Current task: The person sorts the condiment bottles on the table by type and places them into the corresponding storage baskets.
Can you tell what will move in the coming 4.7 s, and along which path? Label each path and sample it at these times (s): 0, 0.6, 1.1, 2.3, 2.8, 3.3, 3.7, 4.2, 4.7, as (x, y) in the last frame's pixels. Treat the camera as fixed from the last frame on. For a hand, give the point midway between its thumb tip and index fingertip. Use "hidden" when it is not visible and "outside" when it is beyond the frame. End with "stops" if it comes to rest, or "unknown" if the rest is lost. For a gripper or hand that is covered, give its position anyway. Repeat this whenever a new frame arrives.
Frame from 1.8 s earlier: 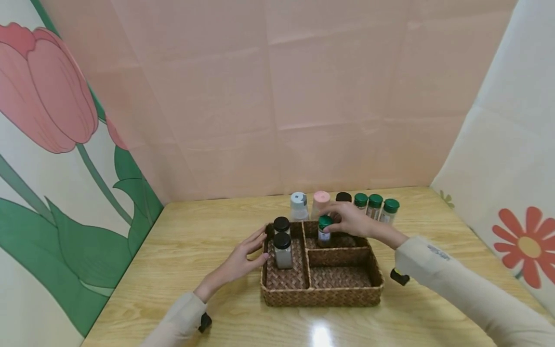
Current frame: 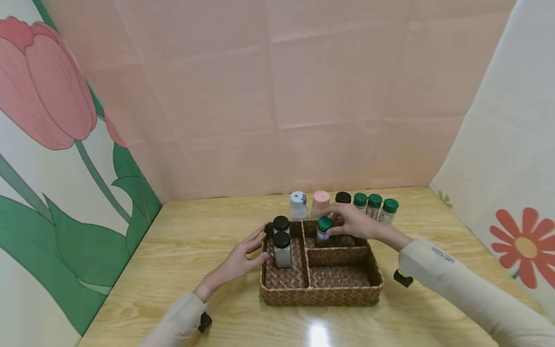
right hand: (335, 224) (339, 219) (345, 216) (364, 216) (372, 214) (378, 210) (385, 206) (394, 201) (399, 203)

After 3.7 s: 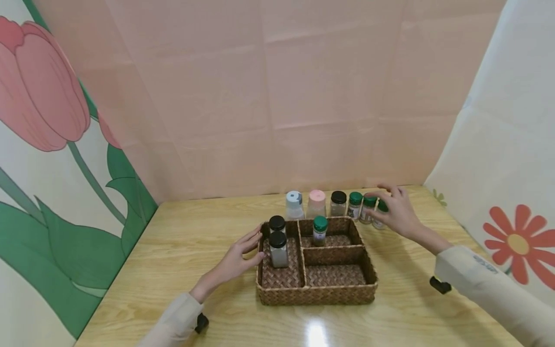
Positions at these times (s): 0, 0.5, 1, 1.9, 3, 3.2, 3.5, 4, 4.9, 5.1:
green-capped spice jar: (381, 213) (381, 213) (383, 212) (381, 212) (379, 212) (376, 211) (375, 208) (370, 205) (359, 202) (356, 203)
right hand: (380, 205) (389, 200) (394, 201) (394, 201) (391, 201) (389, 199) (387, 195) (382, 193) (372, 190) (369, 192)

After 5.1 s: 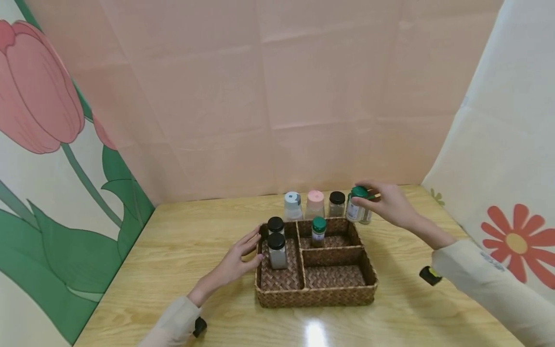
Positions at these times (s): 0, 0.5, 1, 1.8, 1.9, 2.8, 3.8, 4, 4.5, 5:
green-capped spice jar: (356, 204) (348, 208) (341, 212) (335, 226) stops
right hand: (367, 193) (359, 198) (352, 202) (346, 217) (345, 219) (343, 223) (343, 222) (344, 222) (346, 219) (349, 214)

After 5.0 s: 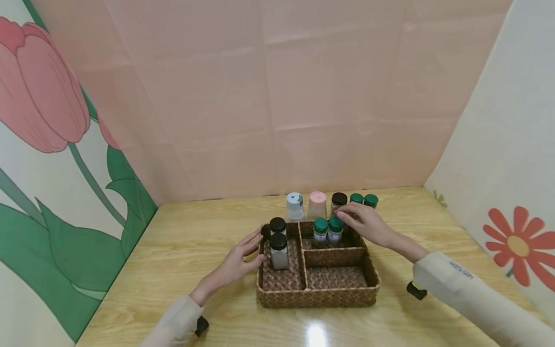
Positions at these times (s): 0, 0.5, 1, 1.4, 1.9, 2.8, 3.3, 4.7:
right hand: (351, 215) (354, 214) (358, 211) (360, 211) (365, 209) (374, 203) (376, 200) (382, 198)

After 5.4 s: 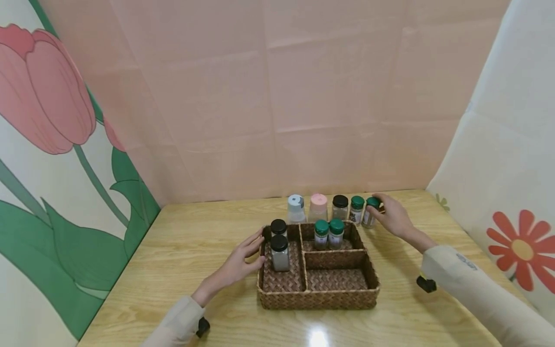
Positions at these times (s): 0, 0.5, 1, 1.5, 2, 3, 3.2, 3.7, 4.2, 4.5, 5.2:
green-capped spice jar: (371, 212) (372, 212) (373, 212) (375, 209) (370, 208) (365, 205) (363, 206) (360, 207) (356, 210) (352, 213) (339, 220)
right hand: (384, 201) (384, 201) (386, 201) (385, 200) (382, 198) (378, 193) (377, 193) (373, 195) (370, 197) (366, 200) (354, 207)

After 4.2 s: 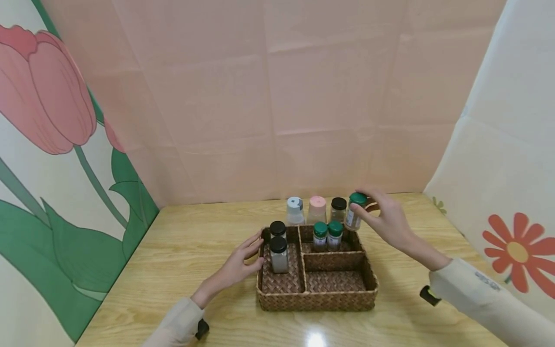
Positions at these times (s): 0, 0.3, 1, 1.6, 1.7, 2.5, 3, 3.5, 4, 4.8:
green-capped spice jar: (356, 210) (352, 213) (340, 220) (333, 226) (332, 227) (327, 236) (326, 239) (324, 242) stops
right hand: (368, 199) (364, 202) (353, 209) (345, 214) (344, 216) (338, 228) (336, 234) (336, 238) (335, 242) (335, 242)

